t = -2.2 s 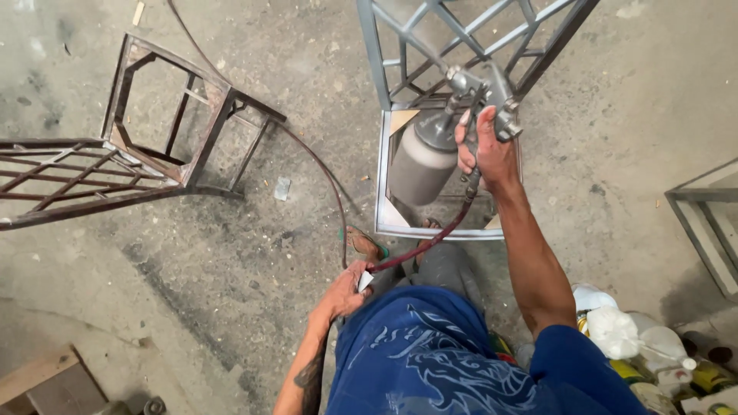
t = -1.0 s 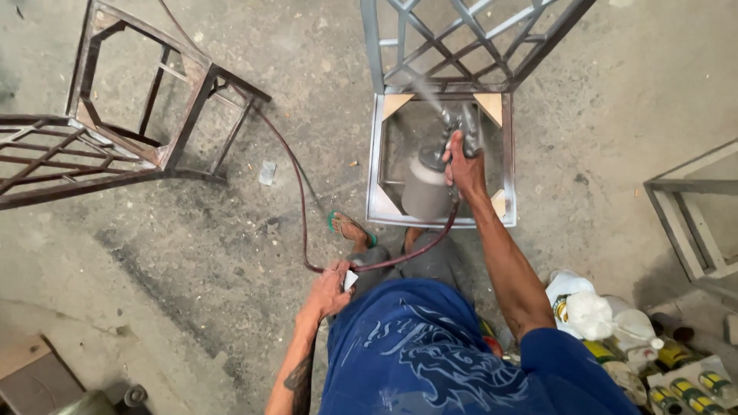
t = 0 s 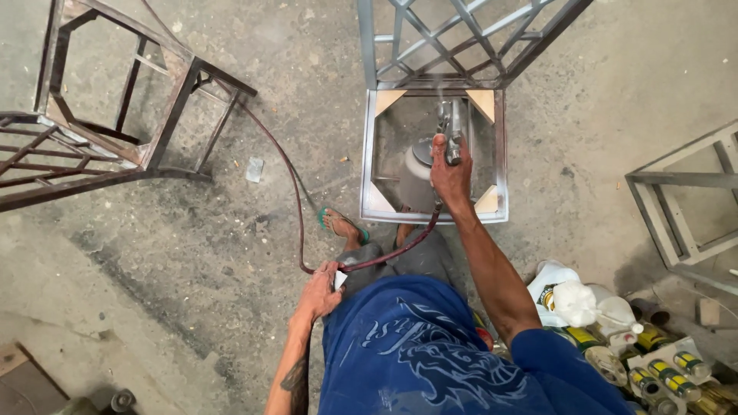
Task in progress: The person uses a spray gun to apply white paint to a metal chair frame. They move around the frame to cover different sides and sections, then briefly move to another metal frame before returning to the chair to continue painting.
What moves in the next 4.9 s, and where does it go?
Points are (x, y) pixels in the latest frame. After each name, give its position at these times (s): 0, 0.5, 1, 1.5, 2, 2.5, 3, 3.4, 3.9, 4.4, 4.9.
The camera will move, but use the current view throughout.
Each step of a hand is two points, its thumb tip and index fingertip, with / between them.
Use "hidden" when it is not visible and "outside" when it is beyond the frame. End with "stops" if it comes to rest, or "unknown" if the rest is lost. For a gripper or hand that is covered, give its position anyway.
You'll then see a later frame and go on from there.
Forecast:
metal spray gun with paint cup: (434, 152) (437, 138) (422, 155) (422, 159) (408, 165) (439, 157) (461, 162) (453, 159) (437, 161) (433, 162) (426, 162)
small white piece of sandpaper: (339, 279) (341, 272) (337, 279) (333, 280) (335, 286) (347, 276) (354, 272) (351, 274) (351, 279) (346, 278) (345, 281)
left hand: (345, 288)/(342, 264) (347, 281)/(346, 260) (344, 288)/(338, 265) (339, 291)/(337, 270) (339, 293)/(338, 272) (353, 285)/(348, 258) (359, 282)/(358, 256) (354, 284)/(353, 262) (356, 288)/(356, 267) (350, 288)/(348, 267) (351, 292)/(347, 268)
right hand: (440, 130)/(437, 144) (464, 112)/(449, 125) (432, 130)/(428, 142) (442, 132)/(432, 144) (416, 135)/(412, 144) (458, 130)/(446, 149) (480, 137)/(473, 148) (470, 138)/(466, 144) (446, 141)/(445, 151) (445, 142)/(446, 147) (437, 144)/(433, 148)

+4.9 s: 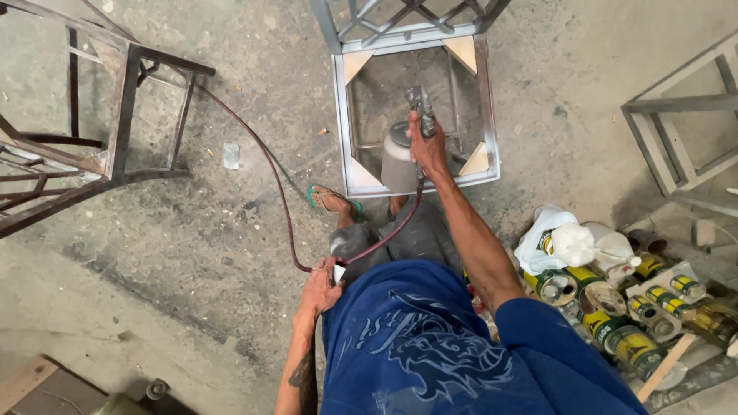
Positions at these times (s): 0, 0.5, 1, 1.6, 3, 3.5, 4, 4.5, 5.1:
metal spray gun with paint cup: (405, 137) (443, 134) (433, 141) (431, 133) (429, 125) (404, 124) (421, 137) (464, 130) (476, 131)
red air hose: (354, 259) (361, 250) (358, 256) (363, 257) (357, 252) (350, 257) (356, 257) (375, 254) (375, 252)
small white piece of sandpaper: (338, 272) (346, 263) (342, 268) (347, 268) (341, 266) (334, 272) (337, 272) (356, 267) (356, 266)
left hand: (345, 283)/(339, 258) (354, 275)/(349, 251) (349, 277)/(343, 253) (355, 276)/(353, 253) (349, 274)/(349, 251) (341, 282)/(340, 261) (344, 280)/(342, 258) (363, 276)/(365, 253) (364, 274)/(364, 247)
right hand: (413, 115)/(410, 120) (457, 117)/(453, 121) (451, 121)/(448, 123) (442, 106)/(437, 121) (455, 93)/(439, 111) (401, 108)/(410, 116) (429, 115)/(426, 125) (499, 103)/(476, 115) (502, 102)/(489, 112)

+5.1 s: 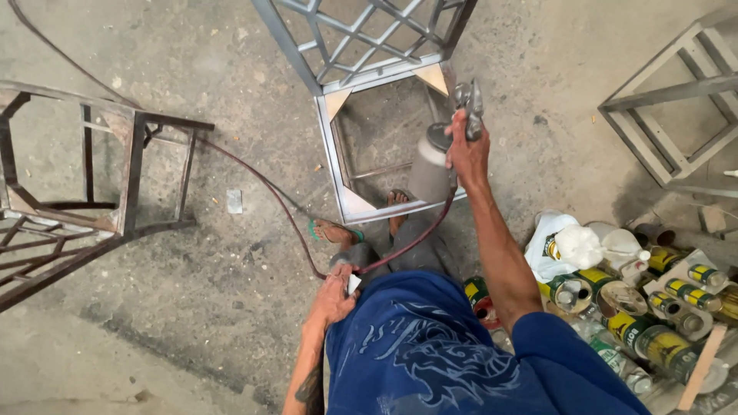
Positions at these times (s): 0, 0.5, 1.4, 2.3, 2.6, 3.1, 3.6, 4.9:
metal spray gun with paint cup: (443, 141) (426, 144) (422, 146) (437, 141) (433, 140) (448, 123) (456, 147) (434, 172)
left hand: (361, 291)/(359, 265) (353, 292)/(351, 270) (349, 295)/(346, 271) (358, 290)/(352, 266) (357, 293)/(355, 269) (355, 290)/(352, 266) (357, 296)/(361, 275) (359, 294)/(359, 287)
right hand: (461, 111)/(452, 122) (436, 118)/(432, 133) (434, 119)/(430, 128) (442, 120)/(449, 123) (433, 119)/(440, 130) (438, 128)/(450, 130) (473, 123)/(464, 131) (470, 153)/(441, 168)

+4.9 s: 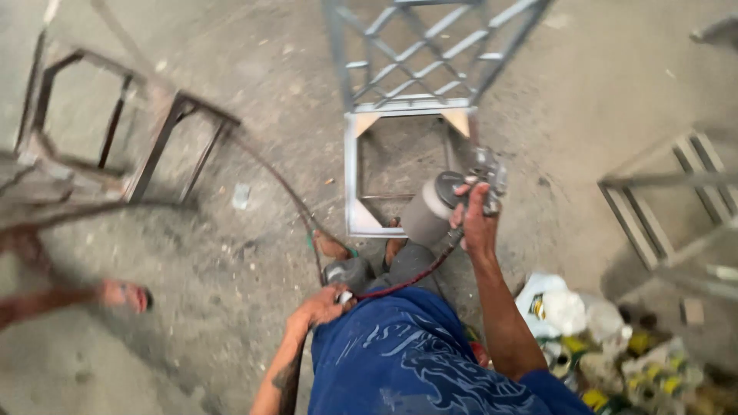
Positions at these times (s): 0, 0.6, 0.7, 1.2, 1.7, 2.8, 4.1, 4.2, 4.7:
metal spray gun with paint cup: (450, 196) (360, 234) (347, 226) (320, 218) (325, 214) (281, 210) (339, 191) (344, 191) (319, 249)
red air hose: (371, 295) (353, 308) (359, 305) (350, 303) (352, 298) (223, 278) (275, 221) (286, 260) (231, 166)
small white piece of sandpaper: (345, 297) (350, 269) (350, 264) (355, 238) hidden (185, 155) (154, 104) stops
left hand: (351, 305)/(352, 299) (341, 256)/(347, 247) (360, 248)/(365, 241) (355, 249)/(357, 254) (359, 243)/(359, 243) (148, 130)/(140, 130) (305, 273)/(308, 263) (278, 260)/(288, 246) (252, 117)/(248, 118)
right hand: (486, 184)/(456, 194) (360, 207)/(364, 210) (346, 212)/(348, 207) (322, 211)/(322, 216) (325, 208)/(321, 218) (293, 191)/(291, 205) (336, 195)/(337, 198) (352, 195)/(348, 196) (309, 244)/(324, 240)

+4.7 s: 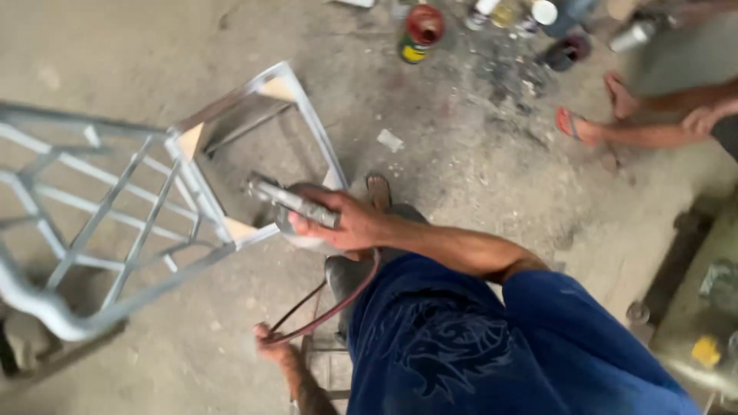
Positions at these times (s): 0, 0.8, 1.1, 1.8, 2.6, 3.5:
metal spray gun with paint cup: (297, 210) (490, 227) (503, 231) (475, 226) (293, 355) (332, 334)
red air hose: (317, 323) (370, 310) (383, 300) (392, 297) (358, 331) (356, 341)
left hand: (262, 326)/(266, 329) (340, 300)/(338, 300) (367, 297)/(367, 291) (374, 305)/(371, 294) (353, 338)/(348, 324) (336, 350)/(336, 328)
right hand: (295, 221)/(287, 209) (488, 235)/(478, 220) (504, 224)/(497, 227) (475, 219)/(477, 222) (308, 358)/(320, 358) (331, 339)/(316, 335)

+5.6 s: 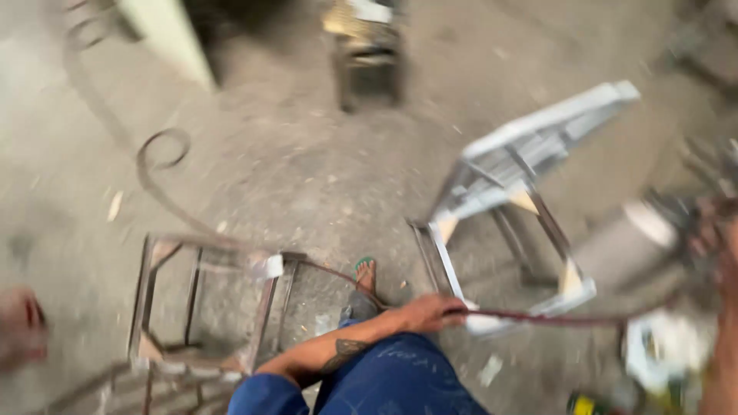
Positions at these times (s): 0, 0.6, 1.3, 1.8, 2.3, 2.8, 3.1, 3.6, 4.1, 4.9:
metal spray gun with paint cup: (652, 231) (586, 286) (596, 385) outside (707, 247) outside (725, 238) (660, 253) (654, 262) (607, 274)
red air hose: (496, 315) (461, 344) outside (542, 381) (545, 370) (556, 362) (563, 366) (554, 376) (553, 383) (523, 394)
left hand: (466, 321)/(473, 313) (429, 338)/(435, 330) outside/(431, 406) (546, 397)/(529, 392) (542, 378)/(535, 387) (555, 373)/(544, 375) (560, 375)/(549, 377) (551, 386)/(542, 387) (550, 393)/(543, 391) (519, 404)/(512, 405)
right hand: (716, 171)/(699, 177) (651, 271)/(608, 283) (636, 383)/(604, 383) outside/(726, 271) (720, 236)/(705, 238) outside outside/(733, 235) (675, 234)/(666, 240) (670, 240)/(658, 248) (614, 250)/(609, 257)

